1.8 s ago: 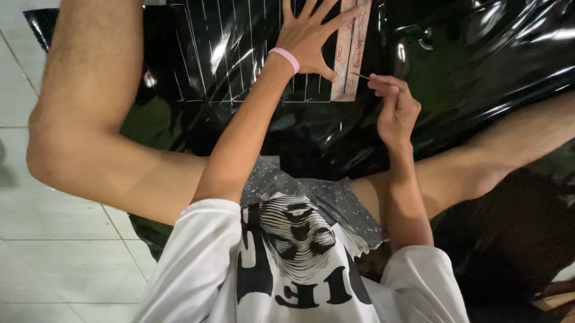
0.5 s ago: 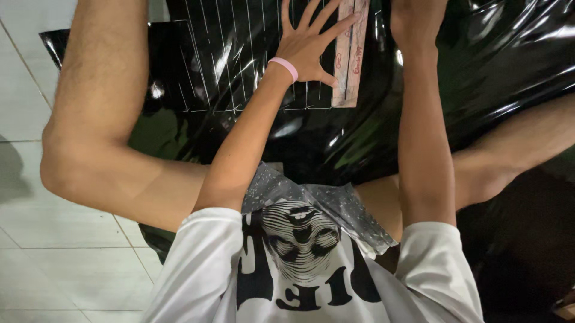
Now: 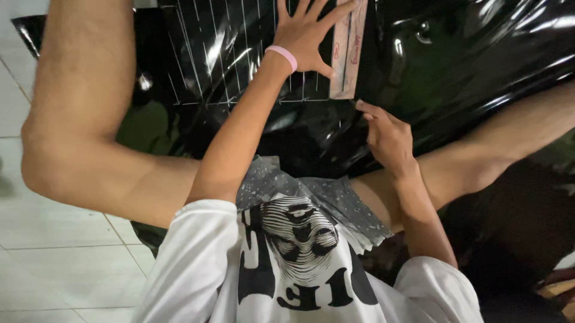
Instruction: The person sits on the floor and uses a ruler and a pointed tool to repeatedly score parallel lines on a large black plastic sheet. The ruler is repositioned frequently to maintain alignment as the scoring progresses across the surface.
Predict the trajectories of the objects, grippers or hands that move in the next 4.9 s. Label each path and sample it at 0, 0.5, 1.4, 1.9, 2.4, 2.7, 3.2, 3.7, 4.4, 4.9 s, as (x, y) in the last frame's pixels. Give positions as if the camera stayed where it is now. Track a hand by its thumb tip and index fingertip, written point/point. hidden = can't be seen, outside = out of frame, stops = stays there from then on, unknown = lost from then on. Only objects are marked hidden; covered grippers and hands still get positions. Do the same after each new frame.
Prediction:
pinkish slotted ruler with red writing: (348, 45) (345, 46) (367, 34) (366, 42) stops
thin pointed metal scoring tool: (357, 102) (362, 92) (372, 72) (391, 67) (391, 66) (391, 65) outside (394, 45) (372, 98) (385, 82)
left hand: (329, 80)/(354, 5) (327, 77)/outside (343, 81)/(374, 5) (346, 78)/(373, 2) (345, 79)/(373, 3) (347, 79)/(373, 3) (347, 78)/(375, 2) (347, 78)/(373, 2) (342, 75)/outside (346, 75)/outside
right hand: (366, 113)/(358, 103) (386, 89)/(375, 83) (398, 81)/(389, 74) (420, 80)/(411, 72) (422, 78)/(412, 70) (421, 77)/(411, 70) (436, 21)/(430, 8) unknown

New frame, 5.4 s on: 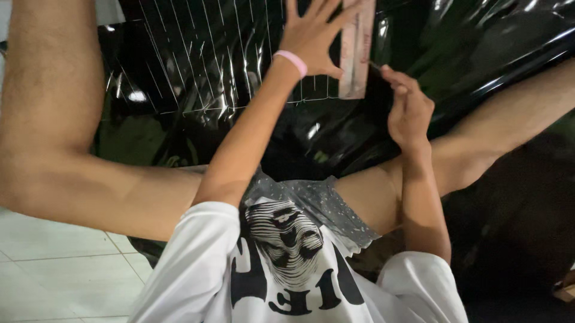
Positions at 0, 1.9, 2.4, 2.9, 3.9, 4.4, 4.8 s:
pinkish slotted ruler with red writing: (357, 46) (358, 38) (360, 40) (357, 37) (359, 42) (343, 48) (332, 53)
left hand: (336, 78)/(360, 4) (343, 76)/outside (345, 74)/outside (344, 73)/outside (344, 73)/outside unknown
right hand: (399, 79)/(389, 70) outside outside (385, 57)/(377, 40) unknown

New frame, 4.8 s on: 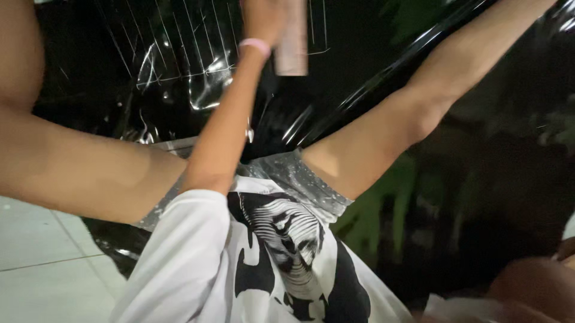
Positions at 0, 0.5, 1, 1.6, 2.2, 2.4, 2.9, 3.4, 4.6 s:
pinkish slotted ruler with red writing: (291, 31) (345, 10) (345, 10) outside (346, 7) (346, 7) (346, 7) (316, 27) (314, 34)
left hand: outside (316, 78)/(306, 52) (324, 33)/outside outside outside outside outside (306, 62)/outside (305, 62)/outside
right hand: (367, 190)/(362, 179) (381, 155)/(384, 145) outside (312, 69)/(318, 58) outside outside (398, 72)/(415, 28) (319, 72)/(330, 23) (318, 85)/(326, 33)

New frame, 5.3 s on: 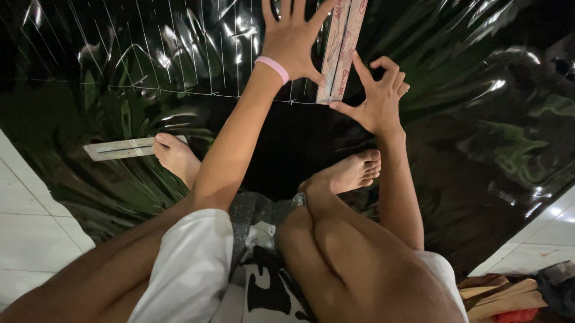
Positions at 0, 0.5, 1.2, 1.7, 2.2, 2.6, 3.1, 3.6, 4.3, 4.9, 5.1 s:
pinkish slotted ruler with red writing: (341, 48) (338, 48) (339, 45) (341, 43) (342, 43) (347, 39) (364, 42) (361, 40) (356, 41) stops
thin pointed metal scoring tool: hidden hidden hidden (320, 108) (340, 95) (357, 84) (381, 68) (385, 64) (355, 85) (334, 100) (365, 100)
left hand: (321, 85)/outside (315, 81)/outside (317, 75)/outside (321, 75)/outside (320, 78)/outside (325, 83)/outside (336, 80)/(378, 1) (336, 81)/outside (333, 82)/(371, 3) (330, 78)/outside (329, 80)/outside
right hand: (327, 110)/(354, 57) (438, 17)/(433, 6) (371, 43)/(360, 32) (344, 118)/(332, 108) (375, 8)/(371, 2) (370, 94)/(359, 82) (405, 82)/(398, 70) (410, 77)/(402, 67) unknown

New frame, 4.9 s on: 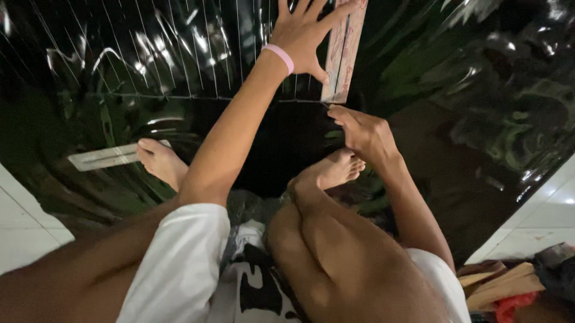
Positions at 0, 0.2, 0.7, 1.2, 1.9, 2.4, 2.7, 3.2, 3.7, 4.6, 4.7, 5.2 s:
pinkish slotted ruler with red writing: (344, 48) (342, 49) (338, 44) (259, 29) (378, 40) (375, 49) (375, 50) (373, 51) (363, 45) (360, 39) (363, 41) (367, 41)
thin pointed metal scoring tool: (326, 106) (356, 105) hidden hidden hidden hidden hidden hidden hidden (361, 112) (356, 110) (364, 100)
left hand: (321, 85)/(354, 6) (320, 87)/(351, 7) (317, 84)/outside outside (356, 80)/outside (355, 77)/outside (354, 77)/outside (354, 77)/outside (341, 71)/outside (343, 74)/outside (343, 73)/outside (345, 72)/outside
right hand: (349, 122)/(338, 114) (374, 120)/(364, 109) (343, 86)/(342, 75) (406, 95)/(399, 97) (363, 107)/(389, 64) (363, 107)/(389, 61) (363, 107)/(387, 63) (361, 107)/(386, 63) (440, 44)/(448, 32) (375, 122)/(369, 108) (373, 128)/(365, 114) (418, 66)/(407, 53)

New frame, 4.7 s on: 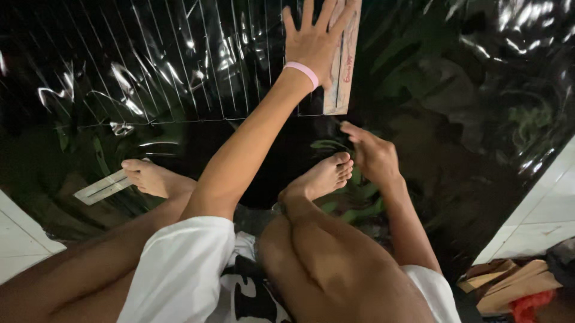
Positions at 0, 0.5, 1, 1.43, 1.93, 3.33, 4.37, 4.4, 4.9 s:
pinkish slotted ruler with red writing: (344, 54) (348, 54) (348, 56) (353, 54) (351, 62) (353, 63) (343, 59) (343, 58) (352, 51)
thin pointed metal scoring tool: (339, 122) (345, 112) (352, 100) (359, 89) (372, 89) hidden hidden hidden (356, 87)
left hand: (327, 85)/outside (329, 84)/outside (329, 85)/(354, 6) (338, 89)/(359, 17) (333, 88)/(352, 16) (335, 91)/(358, 20) (326, 87)/(336, 6) (325, 88)/(335, 5) (335, 89)/(358, 15)
right hand: (356, 139)/(347, 126) (395, 78)/(383, 66) (354, 128)/(347, 119) (378, 102)/(371, 93) (395, 101)/(387, 94) (389, 27)/(383, 29) unknown

